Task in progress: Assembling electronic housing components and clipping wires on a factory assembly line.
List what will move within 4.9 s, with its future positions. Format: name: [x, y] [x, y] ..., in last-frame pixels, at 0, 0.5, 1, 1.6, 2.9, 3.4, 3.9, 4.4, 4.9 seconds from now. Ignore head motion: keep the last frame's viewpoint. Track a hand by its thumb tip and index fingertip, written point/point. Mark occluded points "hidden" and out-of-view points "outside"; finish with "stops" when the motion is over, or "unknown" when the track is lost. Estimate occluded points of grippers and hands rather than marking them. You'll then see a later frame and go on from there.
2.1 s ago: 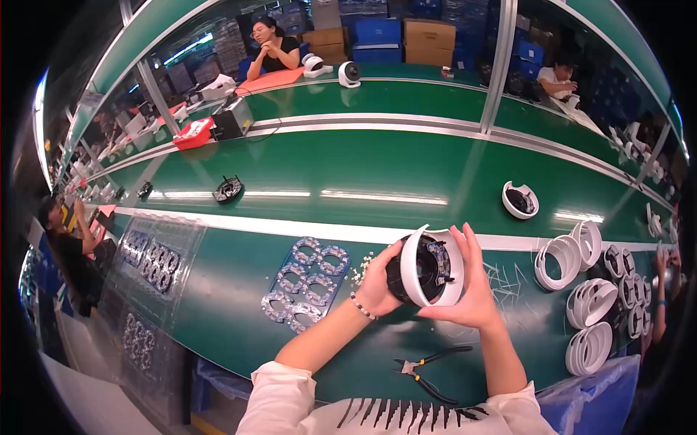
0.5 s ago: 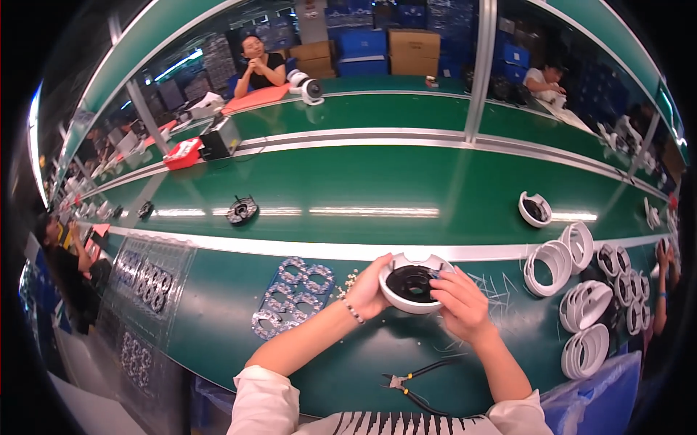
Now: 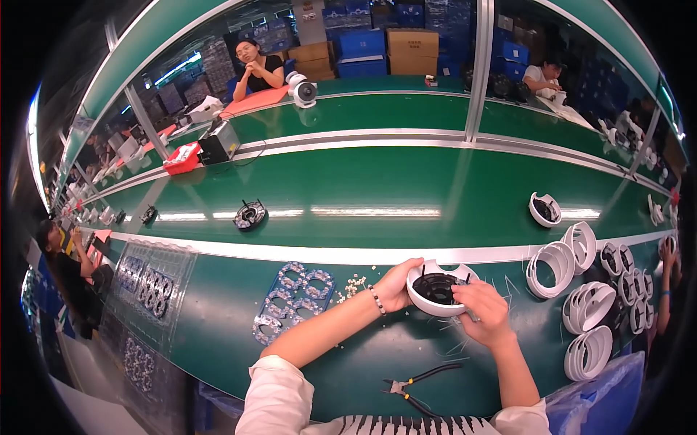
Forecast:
white plastic housing ring: [441, 288] [464, 304] [488, 293] [465, 228] [437, 209] stops
black disc with circuit board: [439, 288] [462, 304] [491, 303] [468, 230] [434, 210] stops
white plastic housing ring: [551, 269] [551, 269] [551, 269] [552, 264] [446, 375] [460, 336] [438, 286] [416, 293] [414, 295]
black disc with circuit board: [251, 214] [251, 214] [251, 214] [251, 214] [305, 208] [331, 255] [433, 285] [421, 290] [415, 289]
left hand: [421, 257]/[437, 266] [439, 279]/[461, 289] [444, 284]/[472, 292] [388, 206]/[400, 212] [310, 205]/[305, 200] [331, 271]/[323, 255] [408, 324]/[408, 272] [377, 267]/[407, 264] [379, 266]/[408, 260]
right hand: [461, 310]/[457, 295] [474, 345]/[476, 310] [525, 264]/[487, 260] [535, 268]/[546, 264] [413, 396]/[429, 373] [440, 376]/[490, 293] [410, 329]/[468, 256] [399, 331]/[443, 259] [403, 335]/[435, 260]

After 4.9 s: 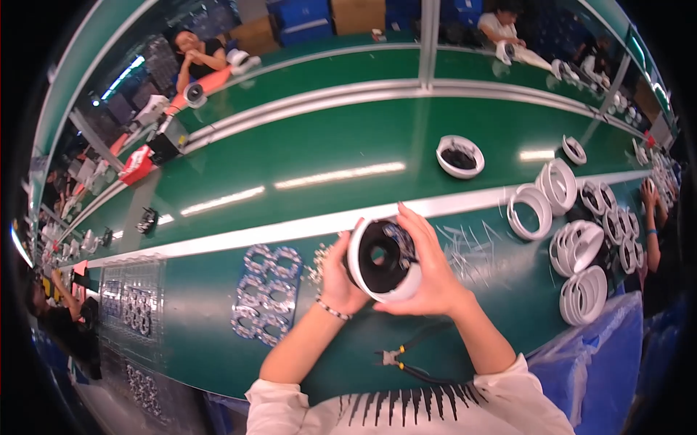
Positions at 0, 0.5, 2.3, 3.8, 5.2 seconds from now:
white plastic housing ring: [386, 259] [387, 267] [327, 179] [307, 210] [307, 210]
black disc with circuit board: [380, 256] [352, 289] [331, 179] [305, 211] [305, 211]
white plastic housing ring: [529, 211] [529, 211] [528, 205] [445, 320] [448, 317]
blue circuit board panel: [267, 295] [267, 295] [267, 295] [276, 290] [190, 289]
left hand: [344, 232]/[374, 220] [359, 231]/[390, 230] [294, 168]/[312, 168] [250, 297]/[244, 294] [160, 301]/[148, 308]
right hand: [384, 302]/[403, 217] [393, 311]/[407, 211] [506, 208]/[517, 199] [423, 336]/[435, 341] [425, 338]/[440, 334]

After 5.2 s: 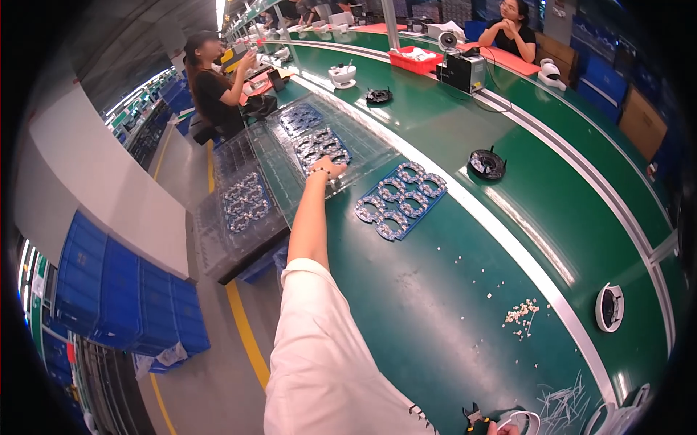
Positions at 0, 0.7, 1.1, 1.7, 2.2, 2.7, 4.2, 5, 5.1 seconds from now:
white plastic housing ring: [518, 426] [513, 432] outside outside outside [514, 431] [569, 347] [556, 341] [559, 342]
black disc with circuit board: [487, 165] [487, 165] [487, 165] [487, 165] [487, 165] [487, 165] [560, 330] [541, 332] [544, 331]
blue circuit board panel: [321, 151] [316, 149] [304, 126] [401, 203] [449, 251] [437, 251] stops
left hand: [346, 166]/[326, 158] [340, 155]/[313, 154] [303, 122]/[292, 135] [368, 155]/[374, 171] [420, 291]/[434, 275] [488, 300]/[511, 287] [546, 351]/[569, 321] [547, 297]/[564, 311] [547, 299]/[563, 313]
right hand: [493, 422]/[498, 430] [488, 426]/[492, 434] [515, 425]/[531, 427] [440, 259]/[443, 251] [507, 375]/[519, 358] outside/[531, 430] [556, 352]/[592, 337] [517, 364]/[590, 334] [522, 365]/[588, 332]

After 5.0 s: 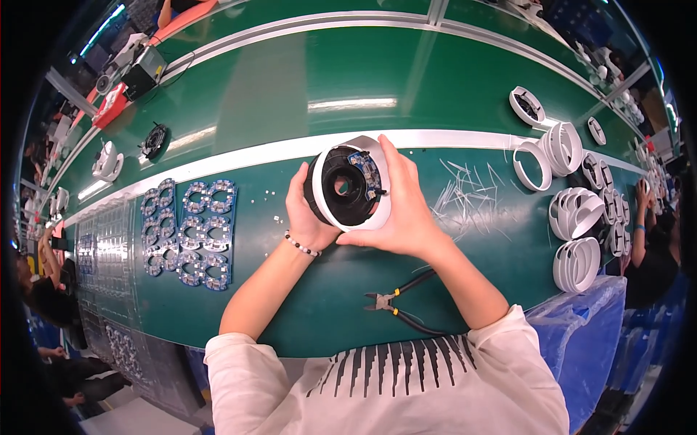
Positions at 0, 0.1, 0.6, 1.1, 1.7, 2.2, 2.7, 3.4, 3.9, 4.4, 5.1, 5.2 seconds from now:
white plastic housing ring: [352, 184] [357, 181] [332, 197] [338, 186] [395, 167] [372, 184] [365, 200] [371, 116] [432, 78] stops
black disc with circuit board: [344, 186] [345, 184] [331, 197] [321, 195] [391, 167] [366, 185] [365, 202] [369, 119] [431, 79] stops
black disc with circuit board: [155, 139] [155, 139] [155, 139] [155, 139] [155, 139] [155, 139] [155, 139] [155, 139] [155, 139] [245, 106] [309, 219] [298, 222]
left hand: [304, 162]/[340, 150] [306, 163]/[341, 152] [283, 158]/[351, 154] [326, 158]/[359, 145] [372, 125]/[405, 139] [357, 141]/[387, 157] [353, 147]/[377, 160] [360, 106]/[353, 103] [319, 72]/[307, 73] [252, 107]/[239, 96] [295, 228]/[294, 205] [283, 227]/[281, 206]
right hand: [346, 239]/[387, 137] [348, 237]/[387, 137] [340, 240]/[361, 143] [351, 220]/[391, 126] [435, 174]/[426, 152] [427, 177]/[418, 155] [421, 180]/[416, 164] [443, 259]/[449, 215] [432, 307]/[438, 258] [535, 206]/[552, 179] [569, 208]/[588, 191] [569, 206]/[585, 190]

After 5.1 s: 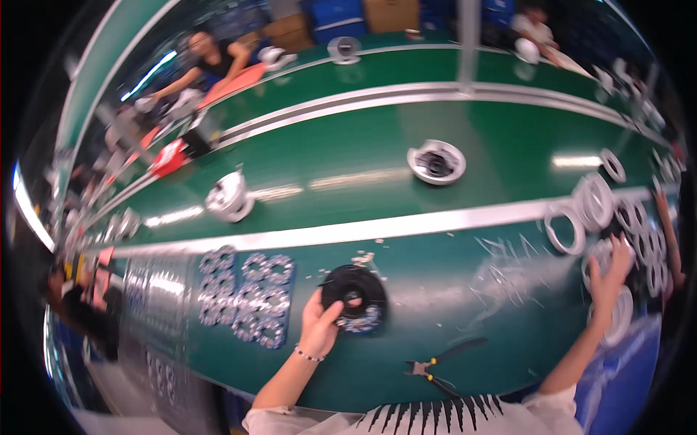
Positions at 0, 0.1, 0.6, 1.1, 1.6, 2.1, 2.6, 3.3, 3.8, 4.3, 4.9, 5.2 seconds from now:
white plastic housing ring: [564, 228] [564, 228] [564, 228] [541, 266] [450, 343] [443, 321] [424, 318] [430, 301] [433, 300] [421, 300] [410, 292] [409, 274]
black disc with circuit board: [353, 298] [340, 299] [329, 298] [334, 299] [345, 299] [408, 302] [429, 300] [420, 301] [419, 305] [418, 302] [408, 297] [293, 367]
left hand: [341, 304]/[341, 283] [331, 303]/[329, 284] [323, 303]/[324, 283] [325, 308]/[318, 288] [337, 311]/[324, 290] [388, 323]/[371, 287] [397, 264]/[434, 269] [393, 261]/[435, 264] [390, 277]/[428, 262] [378, 257]/[429, 257] [394, 275]/[422, 251] [391, 255]/[409, 230]
right hand: [597, 257]/[614, 235] [597, 255]/[611, 234] [589, 249]/[596, 241] [515, 286]/[527, 292] [436, 383]/[452, 317] [412, 355]/[476, 284] [415, 360]/[454, 276] [411, 342]/[473, 258] [422, 350]/[469, 249] [412, 347]/[449, 251] [388, 333]/[432, 252] [393, 316]/[431, 237]

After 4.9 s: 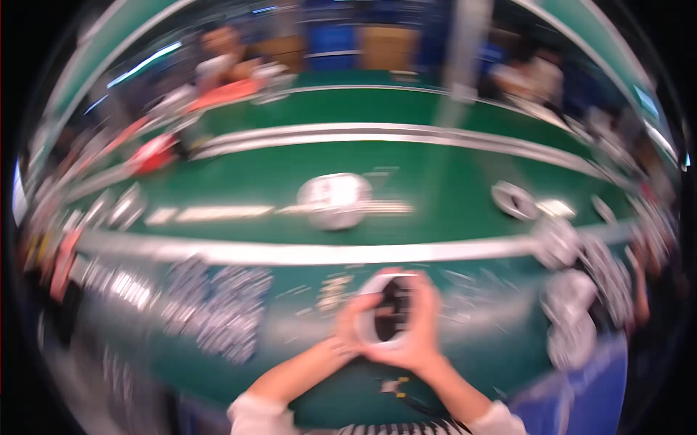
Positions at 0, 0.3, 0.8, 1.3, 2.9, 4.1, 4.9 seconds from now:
white plastic housing ring: [387, 311] [383, 297] [401, 305] [386, 306] [381, 313] [420, 311] [412, 265]
black disc with circuit board: [391, 310] [384, 297] [398, 304] [386, 307] [384, 319] [422, 307] [410, 261]
left hand: [373, 295]/[398, 277] [370, 277]/[386, 258] [376, 277]/[391, 276] [359, 277]/[383, 283] [356, 282]/[382, 289] [411, 313]/[403, 284] [395, 228]/[388, 238]
right hand: [363, 348]/[409, 277] [368, 334]/[408, 264] [397, 328]/[417, 283] [412, 322]/[411, 310] [412, 352]/[416, 319] [435, 300]/[439, 288] [431, 316]/[465, 270]

